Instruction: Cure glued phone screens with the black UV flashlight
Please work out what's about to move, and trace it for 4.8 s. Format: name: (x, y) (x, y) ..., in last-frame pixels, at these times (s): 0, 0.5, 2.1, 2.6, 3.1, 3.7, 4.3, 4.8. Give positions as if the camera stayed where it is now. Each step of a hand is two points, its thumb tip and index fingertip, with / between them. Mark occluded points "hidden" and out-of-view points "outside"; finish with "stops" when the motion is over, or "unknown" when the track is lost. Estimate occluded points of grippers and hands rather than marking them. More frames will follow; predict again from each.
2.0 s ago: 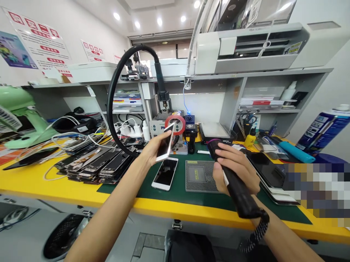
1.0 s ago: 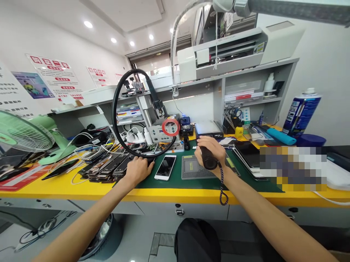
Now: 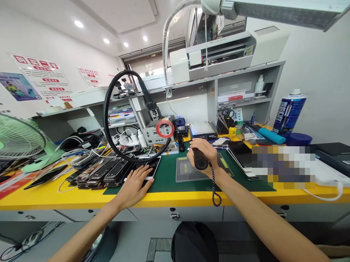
black UV flashlight: (199, 158) (199, 157) (195, 154) hidden hidden (199, 150) (208, 147) (189, 173)
black phone screen: (241, 152) (241, 152) hidden (249, 160) (246, 135) (169, 127) (186, 139) (186, 141)

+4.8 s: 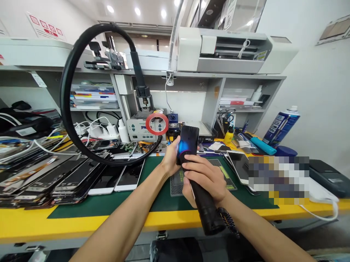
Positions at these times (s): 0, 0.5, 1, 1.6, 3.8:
black UV flashlight: (201, 195) (201, 186) (206, 182) (202, 186) (190, 190)
left hand: (181, 136)/(197, 141) (180, 138)/(196, 144) (176, 136)/(190, 139) (177, 133)/(190, 135) unknown
right hand: (187, 179)/(184, 178) (189, 172)/(186, 171) (193, 167)/(192, 166) (188, 173)/(187, 171) (182, 184)/(179, 187)

